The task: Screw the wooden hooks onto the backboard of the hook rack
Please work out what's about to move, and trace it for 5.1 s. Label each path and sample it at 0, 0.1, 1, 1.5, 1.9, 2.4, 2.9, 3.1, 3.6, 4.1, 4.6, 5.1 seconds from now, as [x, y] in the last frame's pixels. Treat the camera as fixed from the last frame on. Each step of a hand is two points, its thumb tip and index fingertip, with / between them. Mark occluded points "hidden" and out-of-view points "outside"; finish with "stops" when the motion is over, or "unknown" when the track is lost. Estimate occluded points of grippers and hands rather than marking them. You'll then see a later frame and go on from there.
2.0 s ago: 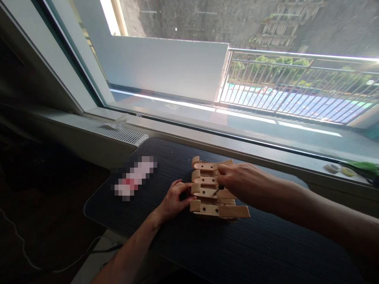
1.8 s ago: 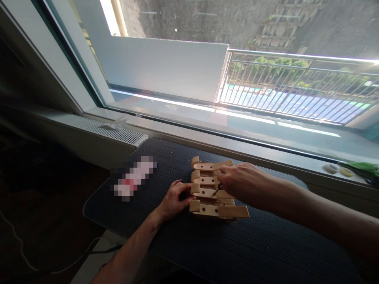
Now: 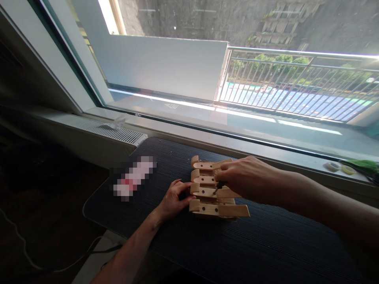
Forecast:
wooden hook rack: [213, 191] [213, 191] [213, 191] [214, 191] [213, 191] [213, 191] [213, 191] [214, 190] [213, 191] [215, 192] [222, 200] [215, 204]
black-handled screwdriver: [220, 185] [220, 184] [221, 184] [221, 184] [219, 184] [219, 183] [220, 183] [221, 184] [221, 185] [221, 186] [227, 191] [220, 190]
left hand: [192, 196]/[195, 186] [192, 197]/[195, 186] [192, 197]/[195, 185] [192, 196]/[195, 185] [192, 197]/[195, 186] [191, 197]/[194, 184] [192, 197]/[194, 184] [191, 197]/[194, 185] [191, 197]/[194, 185] [191, 197]/[192, 184] [199, 220]/[207, 201] [200, 177]/[199, 161]
right hand: [232, 180]/[228, 188] [231, 180]/[228, 189] [231, 180]/[228, 186] [232, 179]/[228, 184] [227, 178]/[223, 186] [227, 178]/[226, 185] [230, 177]/[229, 185] [228, 178]/[229, 183] [230, 180]/[232, 188] [222, 182]/[225, 187] [227, 188]/[224, 187] [227, 189]/[224, 191]

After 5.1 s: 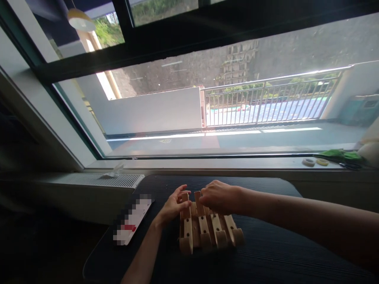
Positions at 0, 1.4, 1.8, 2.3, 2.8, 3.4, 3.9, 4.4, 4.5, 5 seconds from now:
black-handled screwdriver: [205, 207] [210, 199] [209, 199] [209, 199] [207, 197] [205, 199] [207, 200] stops
left hand: [190, 201]/[188, 187] [206, 203]/[208, 195] [204, 201]/[208, 198] [204, 198]/[208, 198] [198, 197]/[199, 200] [193, 205]/[196, 201] [196, 220]/[203, 205] stops
right hand: [210, 205]/[209, 207] [212, 192]/[210, 196] [213, 193]/[209, 196] [213, 194]/[209, 199] [208, 193]/[208, 196] [207, 194]/[207, 199] [210, 198]/[211, 200] stops

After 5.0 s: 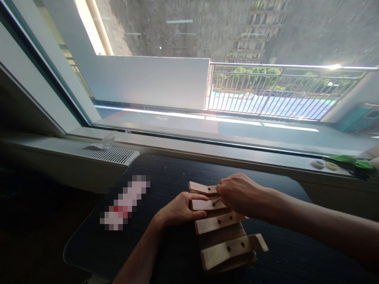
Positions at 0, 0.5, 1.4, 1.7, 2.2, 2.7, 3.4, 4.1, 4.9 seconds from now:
black-handled screwdriver: [220, 198] [219, 199] [220, 197] [218, 198] [217, 199] [216, 200] [217, 199] [218, 195] [236, 205]
right hand: [225, 195]/[226, 200] [228, 196]/[226, 202] [223, 197]/[220, 195] [221, 194]/[225, 201] [223, 201]/[220, 205] [225, 197]/[222, 202] [224, 199]/[225, 205] [216, 190]/[225, 196] [232, 193]/[230, 197]

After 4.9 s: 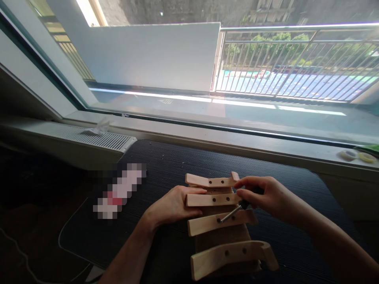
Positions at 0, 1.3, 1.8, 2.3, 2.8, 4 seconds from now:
wooden hook rack: [222, 220] [218, 228] stops
black-handled screwdriver: [242, 206] [236, 201] [224, 206] [216, 201] [213, 201] [213, 203]
right hand: [237, 192]/[234, 194] [237, 205]/[231, 204] [233, 207]/[227, 217] [217, 197]/[224, 205] [219, 202]/[219, 207] [226, 204]/[221, 209]

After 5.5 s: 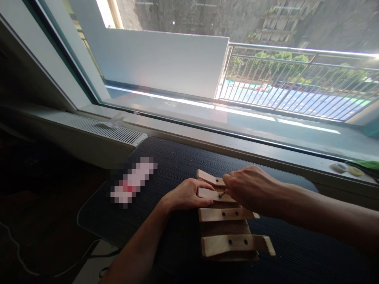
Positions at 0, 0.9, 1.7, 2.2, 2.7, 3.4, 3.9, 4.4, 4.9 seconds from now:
black-handled screwdriver: [226, 190] [225, 192] [224, 191] [225, 192] [224, 190] [225, 192] [222, 190] [222, 191] [241, 189]
left hand: [213, 204]/[218, 190] [212, 204]/[218, 192] [212, 204]/[218, 190] [212, 204]/[219, 192] [212, 203]/[218, 191] [213, 203]/[218, 192] [211, 202]/[218, 191] [211, 203]/[217, 193] [208, 207]/[210, 190]
right hand: [233, 188]/[234, 194] [233, 192]/[226, 195] [230, 189]/[229, 194] [231, 192]/[224, 193] [228, 186]/[231, 192] [231, 190]/[233, 195] [228, 190]/[229, 196] [229, 190]/[228, 195] [246, 183]/[253, 191]

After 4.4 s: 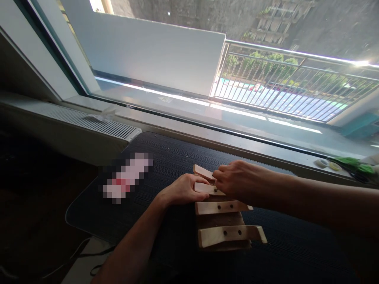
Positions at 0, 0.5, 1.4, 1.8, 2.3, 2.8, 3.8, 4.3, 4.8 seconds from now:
wooden hook rack: [222, 209] [225, 212] [216, 185] [208, 180] [216, 179] [217, 189] [216, 188] [215, 188] [213, 187]
black-handled screwdriver: [220, 185] [238, 183] [243, 189] [257, 192] [243, 185] [239, 197] [239, 193] [246, 184] [230, 183]
left hand: [208, 197]/[214, 187] [205, 201]/[207, 185] [210, 178]/[208, 157] [208, 162]/[208, 154] [210, 196]/[215, 181] [197, 196]/[198, 177] [206, 196]/[196, 175] [203, 197]/[195, 176] [201, 197]/[194, 180]
right hand: [226, 184]/[225, 189] [243, 177]/[249, 184] [238, 194]/[233, 191] [262, 199]/[251, 191] [239, 193]/[229, 188] [239, 203]/[233, 193] [238, 200]/[231, 192] [247, 192]/[238, 185] [232, 185]/[233, 192]

